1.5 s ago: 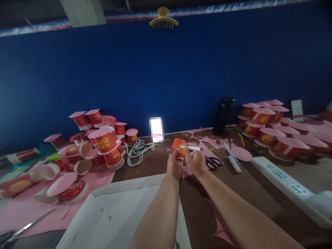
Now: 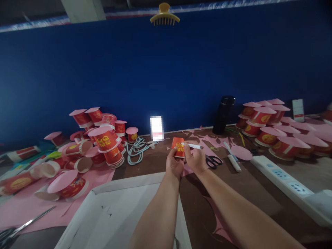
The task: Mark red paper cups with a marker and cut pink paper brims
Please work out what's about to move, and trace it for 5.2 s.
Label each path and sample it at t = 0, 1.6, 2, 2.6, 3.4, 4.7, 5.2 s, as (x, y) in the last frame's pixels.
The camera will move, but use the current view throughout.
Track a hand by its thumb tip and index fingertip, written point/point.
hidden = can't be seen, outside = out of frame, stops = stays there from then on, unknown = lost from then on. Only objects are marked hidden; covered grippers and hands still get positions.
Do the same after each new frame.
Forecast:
red paper cup with gold print: (178, 147) (184, 144) (181, 145) (177, 144) (176, 141) (186, 139) (179, 139)
white marker pen: (192, 146) hidden hidden (190, 146) (192, 147) (198, 142) (196, 144)
left hand: (178, 147)/(176, 146) (191, 150)/(189, 144) (187, 148)/(185, 145) (179, 146)/(180, 144) (180, 150)/(177, 148) (193, 151)/(195, 152) (183, 146)/(181, 148)
right hand: (186, 144)/(184, 143) (192, 140)/(181, 145) (188, 142)/(183, 142) (185, 144)/(184, 136) (186, 145)/(184, 139) (194, 138)/(189, 136) unknown

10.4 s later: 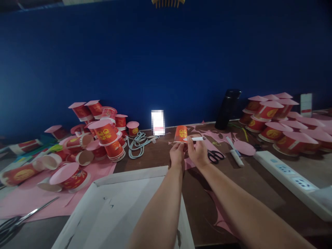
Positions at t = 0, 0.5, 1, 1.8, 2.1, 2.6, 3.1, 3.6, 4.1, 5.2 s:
left hand: (185, 141)/(185, 143) (182, 140)/(183, 142) (182, 140)/(182, 143) (182, 141)/(182, 143) (182, 141)/(182, 143) (182, 141)/(181, 143) (180, 142)/(180, 143) stops

